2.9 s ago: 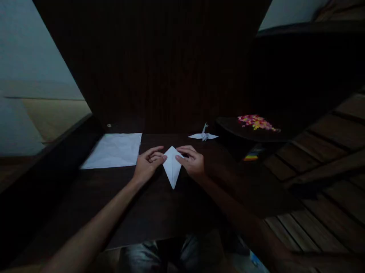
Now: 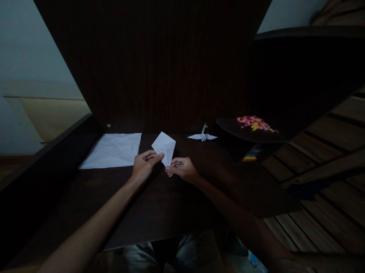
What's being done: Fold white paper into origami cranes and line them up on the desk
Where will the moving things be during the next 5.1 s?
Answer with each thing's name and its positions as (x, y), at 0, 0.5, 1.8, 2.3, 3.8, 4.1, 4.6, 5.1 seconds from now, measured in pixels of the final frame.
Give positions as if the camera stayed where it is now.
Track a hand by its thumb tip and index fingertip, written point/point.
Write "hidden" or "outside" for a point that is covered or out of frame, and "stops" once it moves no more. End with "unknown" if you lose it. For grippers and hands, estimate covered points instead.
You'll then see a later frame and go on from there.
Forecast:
partly folded white origami paper: (164, 149) (163, 149) (171, 159) (170, 158) (167, 160) (168, 162) (172, 157) (171, 155)
left hand: (165, 155)/(160, 159) (170, 163)/(167, 155) (172, 162)/(175, 163) (170, 160)/(166, 163) (161, 165)/(159, 144) (160, 163)/(161, 149) (163, 157)/(159, 150) (168, 161)/(164, 154)
right hand: (165, 172)/(168, 170) (165, 172)/(168, 169) (179, 153)/(179, 155) (180, 155)/(180, 158) (174, 158)/(175, 158) (175, 157)/(176, 158) (181, 151)/(181, 152) (180, 151)/(180, 151)

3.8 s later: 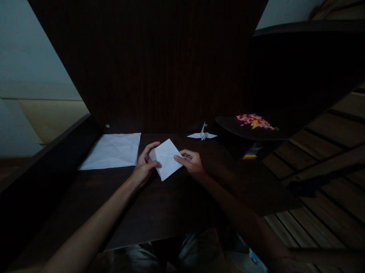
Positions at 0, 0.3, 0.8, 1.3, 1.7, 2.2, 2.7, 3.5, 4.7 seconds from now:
partly folded white origami paper: (167, 159) (168, 162) (171, 156) (171, 154) (166, 148) (166, 150) (170, 149) (169, 151) (168, 152)
left hand: (161, 165)/(159, 144) (160, 162)/(160, 149) (163, 157)/(159, 149) (168, 161)/(164, 153) (162, 154)/(157, 150) (166, 158)/(163, 151) (171, 164)/(172, 155) (159, 159)/(160, 143) (162, 157)/(161, 143)
right hand: (174, 158)/(175, 157) (175, 157)/(176, 157) (181, 150)/(181, 151) (180, 151)/(179, 150) (178, 153)/(181, 146) (173, 157)/(171, 150) (177, 154)/(175, 149) (181, 153)/(180, 145) (178, 156)/(178, 146)

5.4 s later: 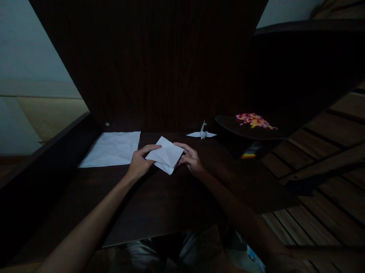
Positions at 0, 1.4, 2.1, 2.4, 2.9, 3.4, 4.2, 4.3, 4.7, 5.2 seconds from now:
partly folded white origami paper: (165, 155) (171, 161) (176, 159) (175, 160) (177, 161) (175, 160) (167, 158) (167, 156) (163, 157) (167, 162)
left hand: (158, 159)/(162, 148) (167, 161)/(167, 152) (167, 159)/(171, 150) (165, 156)/(170, 151) (164, 154)/(167, 148) (169, 158)/(168, 149) (163, 153)/(159, 148) (160, 149)/(159, 150) (156, 161)/(154, 148) (161, 162)/(161, 142)
right hand: (179, 160)/(175, 145) (175, 153)/(175, 151) (175, 152)/(178, 150) (173, 154)/(179, 150) (173, 155)/(176, 149) (172, 157)/(176, 150) (180, 147)/(177, 150) (177, 148)/(178, 151) (173, 156)/(176, 158) (172, 159)/(175, 155)

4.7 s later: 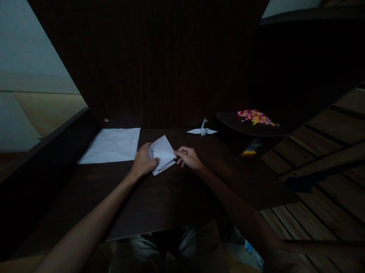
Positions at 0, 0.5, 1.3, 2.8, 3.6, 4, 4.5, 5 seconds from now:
partly folded white origami paper: (163, 154) (167, 158) (171, 162) (168, 163) stops
left hand: (156, 158)/(154, 145) (161, 159)/(161, 139) (163, 161)/(170, 155) (166, 165)/(166, 156) (163, 164)/(161, 167) (161, 161)/(156, 166) (154, 159)/(156, 160) (156, 160)/(157, 154)
right hand: (173, 152)/(176, 155) (172, 155)/(175, 152) (180, 154)/(181, 147) (174, 178)/(169, 168) (177, 162)/(176, 163) (179, 164)/(178, 163) (181, 166)/(180, 166) (182, 165)/(182, 161)

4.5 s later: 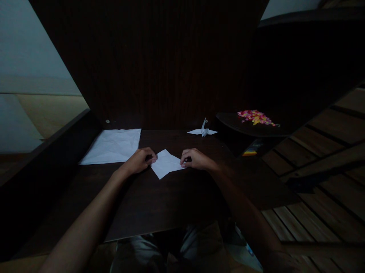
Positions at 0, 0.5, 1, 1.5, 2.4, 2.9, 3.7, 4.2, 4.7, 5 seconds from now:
partly folded white origami paper: (166, 164) (166, 163) (166, 162) (165, 154) (168, 159) (170, 159) (169, 152) (169, 159) (168, 156) (168, 155)
left hand: (155, 160)/(157, 160) (157, 160)/(157, 155) (158, 159)/(157, 155) (157, 146)/(156, 145) (165, 169)/(169, 161) (167, 172)/(166, 171) (167, 162)/(168, 156) (166, 155)/(165, 158) (165, 153)/(163, 157) (165, 152)/(162, 156)
right hand: (182, 166)/(180, 166) (183, 166)/(183, 161) (180, 161)/(182, 154) (182, 149)/(184, 147) (184, 144)/(189, 138) (190, 139)/(191, 139) (173, 150)/(173, 149) (171, 158)/(169, 157) (173, 153)/(176, 158) (173, 152)/(176, 157)

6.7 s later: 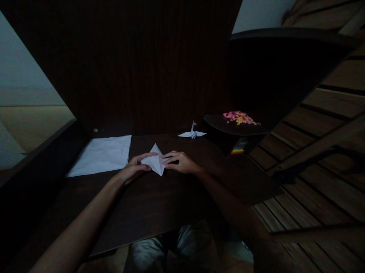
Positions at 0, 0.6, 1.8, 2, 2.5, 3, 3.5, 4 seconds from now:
partly folded white origami paper: (155, 160) (155, 160) (161, 165) (162, 166) (162, 167) (162, 167) (165, 166) (166, 163)
left hand: (152, 169)/(157, 155) (154, 167)/(156, 156) (159, 162)/(160, 161) (159, 162)/(158, 162) (157, 164)/(156, 163) (156, 163)/(155, 159) (157, 165)/(158, 159) (163, 165)/(163, 167)
right hand: (165, 168)/(162, 165) (166, 166)/(164, 164) (165, 158)/(164, 158) (166, 158)/(166, 158) (167, 162)/(168, 161) (164, 159)/(167, 162) (167, 157)/(168, 159) (174, 149)/(173, 152)

